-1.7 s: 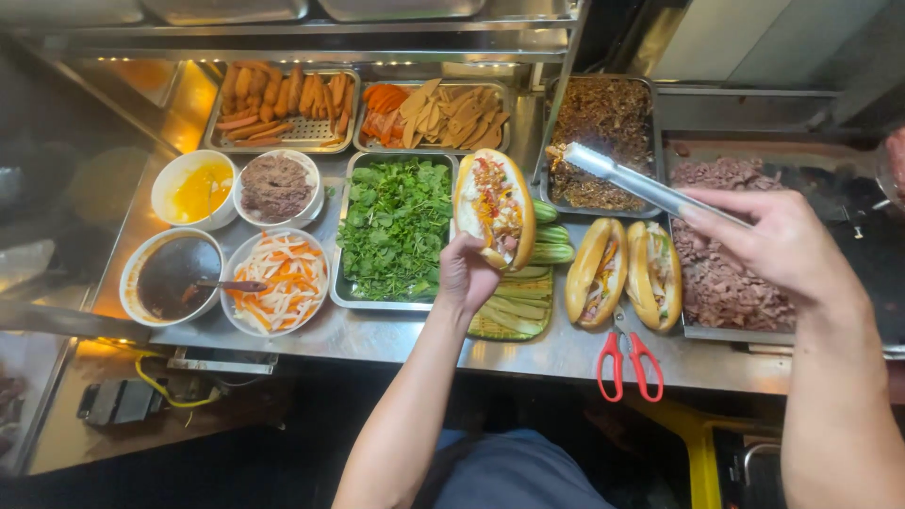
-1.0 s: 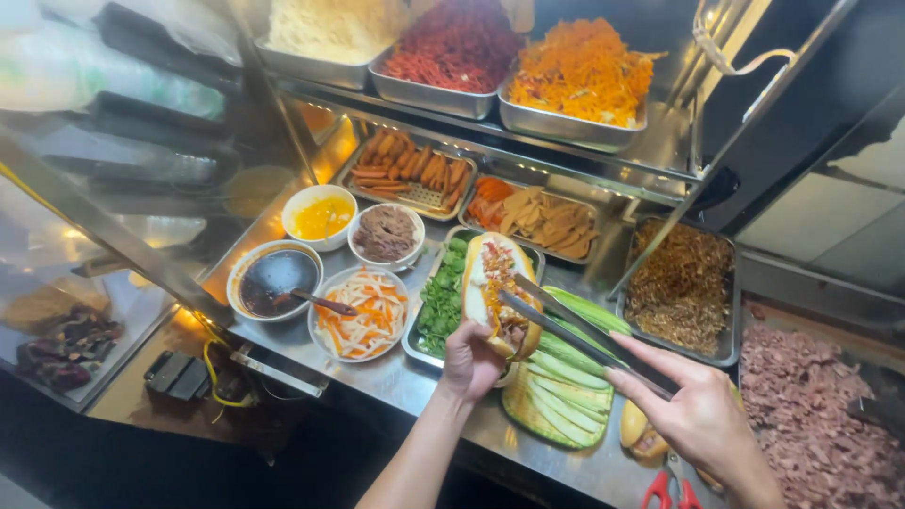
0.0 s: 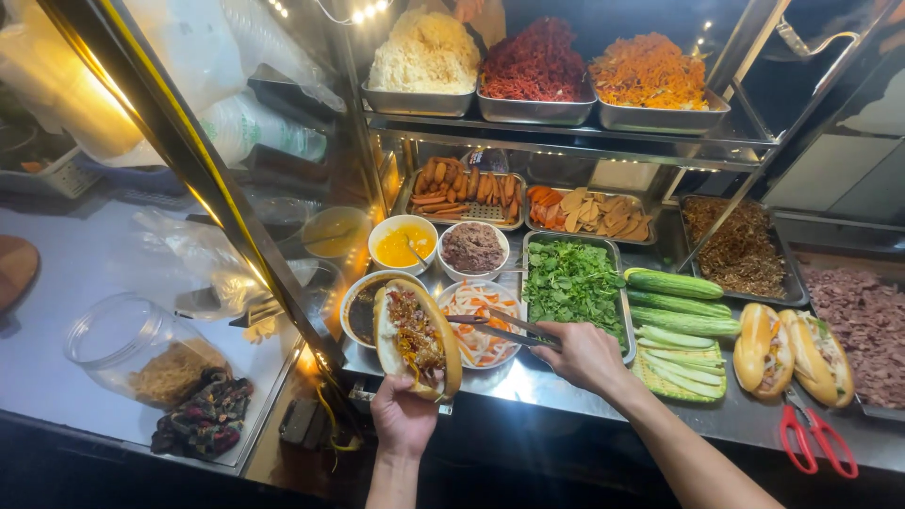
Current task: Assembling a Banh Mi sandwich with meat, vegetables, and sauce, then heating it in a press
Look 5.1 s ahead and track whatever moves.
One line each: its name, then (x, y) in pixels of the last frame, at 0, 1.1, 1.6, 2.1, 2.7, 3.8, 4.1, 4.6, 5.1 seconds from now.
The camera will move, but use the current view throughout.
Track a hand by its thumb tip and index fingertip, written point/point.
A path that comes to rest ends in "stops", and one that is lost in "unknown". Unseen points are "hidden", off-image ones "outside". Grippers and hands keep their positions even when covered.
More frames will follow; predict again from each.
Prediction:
filled banh mi sandwich: (416, 339) (420, 345) (435, 325) (432, 330) (420, 351) (443, 308) (455, 304) (447, 305) (382, 352)
metal tongs: (506, 328) (507, 310) (508, 307) (492, 314) (493, 296) (500, 310) (470, 308) (489, 295) (568, 315)
left hand: (413, 379)/(407, 337) (417, 383)/(412, 346) (416, 329)/(410, 301) (405, 342)/(421, 319) (417, 385)/(410, 345) (442, 341)/(409, 299) (475, 340)/(416, 302) (454, 341)/(419, 295) (393, 387)/(366, 343)
right hand: (536, 347)/(536, 325) (535, 326)/(527, 311) (548, 326)/(541, 301) (530, 335)/(529, 312) (521, 313)/(520, 293) (544, 345)/(544, 307) (507, 350)/(507, 317) (519, 339)/(520, 302) (584, 343)/(592, 322)

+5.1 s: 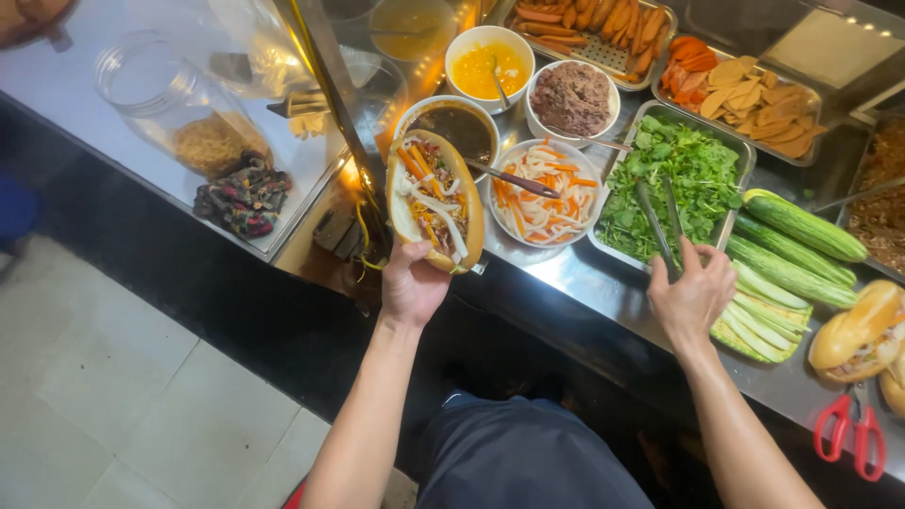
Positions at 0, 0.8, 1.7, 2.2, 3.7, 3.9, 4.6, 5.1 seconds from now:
filled banh mi sandwich: (434, 199) (397, 213) (440, 141) (445, 180) (570, 182) (589, 172) (610, 175) (649, 182)
metal tongs: (662, 226) (606, 236) (606, 236) (606, 236) (680, 235) (704, 214) (671, 191) (684, 214)
sauce ladle with brown handle: (502, 175) (491, 123) (585, 156) (578, 102) (489, 182) stops
left hand: (436, 243)/(419, 183) (389, 259)/(368, 194) (444, 175)/(404, 113) (425, 242)/(406, 150) (519, 150)/(588, 154) (543, 139)/(608, 143) (610, 146)/(609, 141) (648, 159)/(646, 152)
right hand: (660, 260)/(682, 240) (533, 125)/(531, 116) (682, 157)/(673, 159) (677, 157)/(675, 136) (683, 273)/(705, 273) (705, 277)/(732, 247) (689, 249)/(705, 210) (691, 251)/(709, 239)

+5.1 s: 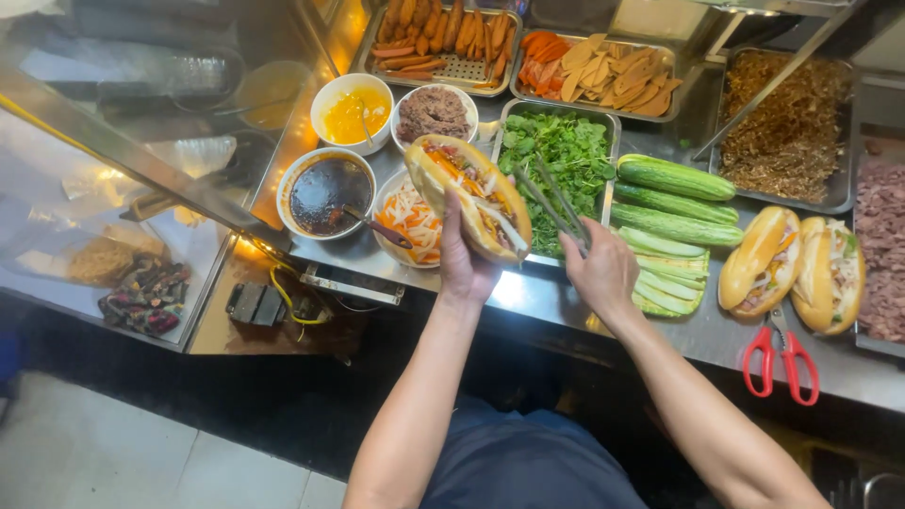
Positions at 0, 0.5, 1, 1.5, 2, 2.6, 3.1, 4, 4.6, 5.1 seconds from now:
filled banh mi sandwich: (471, 197) (658, 250) outside outside outside outside hidden hidden hidden hidden
metal tongs: (553, 205) (565, 235) stops
left hand: (447, 182)/(471, 167) (655, 243)/(675, 244) outside outside outside outside outside outside/(894, 394) (709, 47)/(697, 57) outside
right hand: (560, 240)/(576, 223) (631, 305)/(721, 267) outside outside outside outside outside outside (786, 269)/(756, 265) (777, 273)/(750, 260)

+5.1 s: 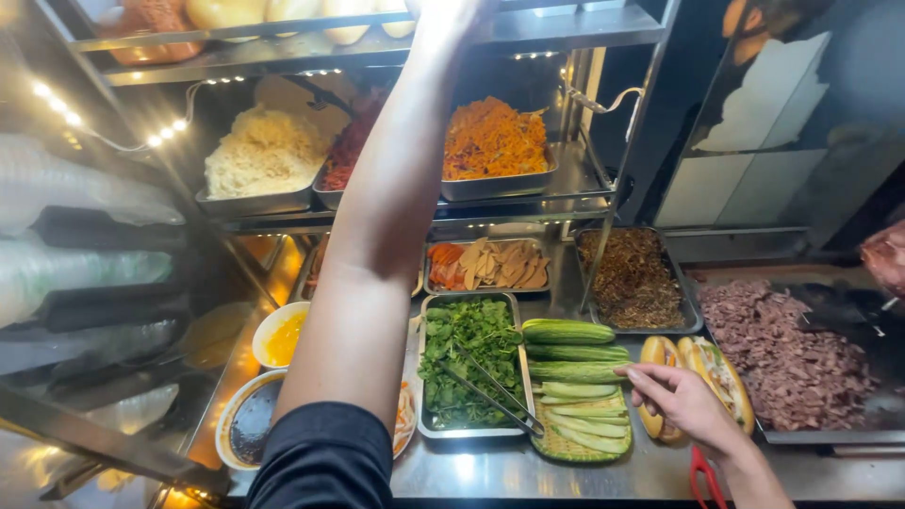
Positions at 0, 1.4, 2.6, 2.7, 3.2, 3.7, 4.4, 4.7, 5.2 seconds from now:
red-handled scissors: (706, 478) (734, 506) (632, 427) (629, 424) (638, 407) (667, 392) (709, 464) (699, 478) (699, 478)
plain baguette roll: hidden (554, 330) (569, 326) (568, 323) (583, 339) (604, 364) (589, 365) (619, 384) (651, 397)
left hand: (455, 4)/(442, 31) (558, 311)/(564, 319) (549, 311)/(542, 307) (543, 308)/(542, 304) (569, 330)/(559, 313) (603, 360)/(592, 330) (591, 363)/(579, 343) (629, 416)/(598, 348) (629, 406)/(613, 349)
right hand: (634, 377)/(616, 371) outside/(710, 508) (613, 430)/(616, 450) (611, 430)/(614, 455) (623, 397)/(612, 422) (668, 382)/(661, 420) (702, 491)/(724, 475) (671, 426)/(685, 406) (680, 399)/(704, 340)

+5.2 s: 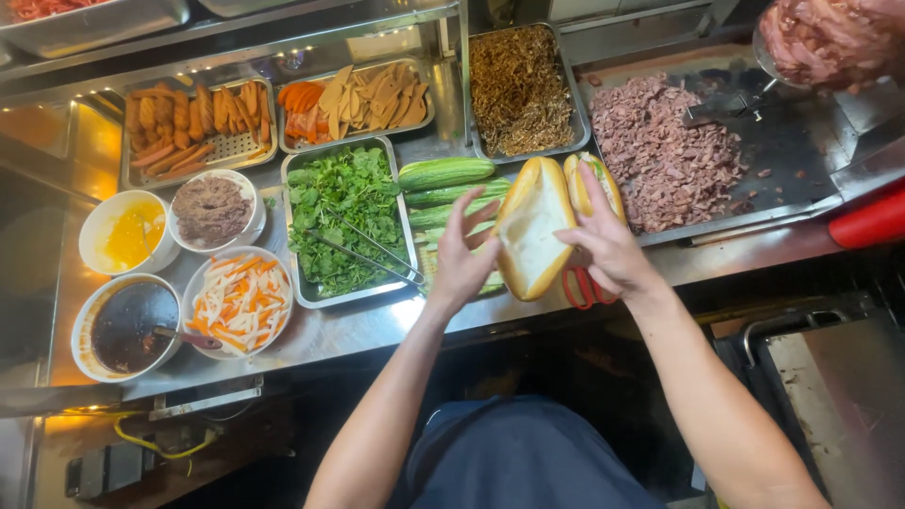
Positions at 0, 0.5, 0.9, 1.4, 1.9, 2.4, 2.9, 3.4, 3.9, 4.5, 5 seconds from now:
sauce ladle with brown handle: (181, 336) (181, 336) (181, 336) (181, 336) (181, 336) (181, 336) (181, 336) (197, 344) (140, 313) (95, 301) (72, 288)
plain baguette roll: (536, 228) (532, 239) (480, 251) (505, 256) (546, 228) stops
filled banh mi sandwich: (542, 205) (542, 205) (548, 208) (563, 229) (589, 213) (483, 233) (249, 303) (47, 409) (33, 424) (56, 430) (55, 409)
left hand: (502, 248)/(485, 189) (514, 273)/(517, 207) (479, 278)/(473, 221) (498, 277)/(497, 224) (579, 229)/(554, 200) (470, 258)/(446, 216) (311, 357)/(203, 322) (133, 434)/outside (115, 438)/outside (126, 441)/(2, 458) (128, 411)/outside
right hand: (554, 231)/(583, 160) (551, 263)/(555, 198) (546, 234)/(575, 211) (564, 227)/(569, 224) (577, 249)/(603, 202) (512, 237)/(511, 185) (287, 313)/(294, 232) (170, 348)/(177, 309) (132, 314)/(139, 294) (110, 290)/(105, 284) (100, 251)/(111, 251)

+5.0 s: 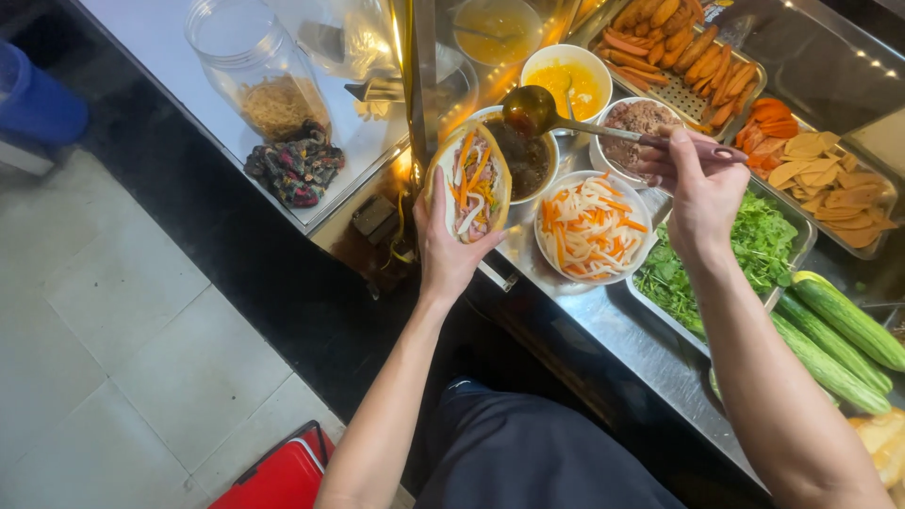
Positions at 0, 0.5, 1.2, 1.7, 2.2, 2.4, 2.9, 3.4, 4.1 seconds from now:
sauce ladle with brown handle: (615, 133) (585, 163) (640, 161) (628, 148) (652, 176) (645, 186) (550, 193) (577, 205) hidden
filled banh mi sandwich: (470, 182) (455, 198) (503, 155) (522, 167) (501, 155) (501, 151) (504, 172) (696, 229) outside
left hand: (503, 237)/(432, 168) (487, 248)/(430, 179) (534, 205)/(466, 135) (549, 212)/(474, 138) (529, 221)/(464, 136) (532, 215)/(465, 128) (529, 244)/(469, 150) (674, 272)/(676, 209) outside
right hand: (672, 131)/(658, 133) (612, 166)/(610, 158) (707, 166)/(689, 161) (702, 176)/(691, 163) (722, 231)/(714, 210) (724, 233)/(713, 218) (561, 221)/(566, 202) (689, 291)/(726, 251) outside

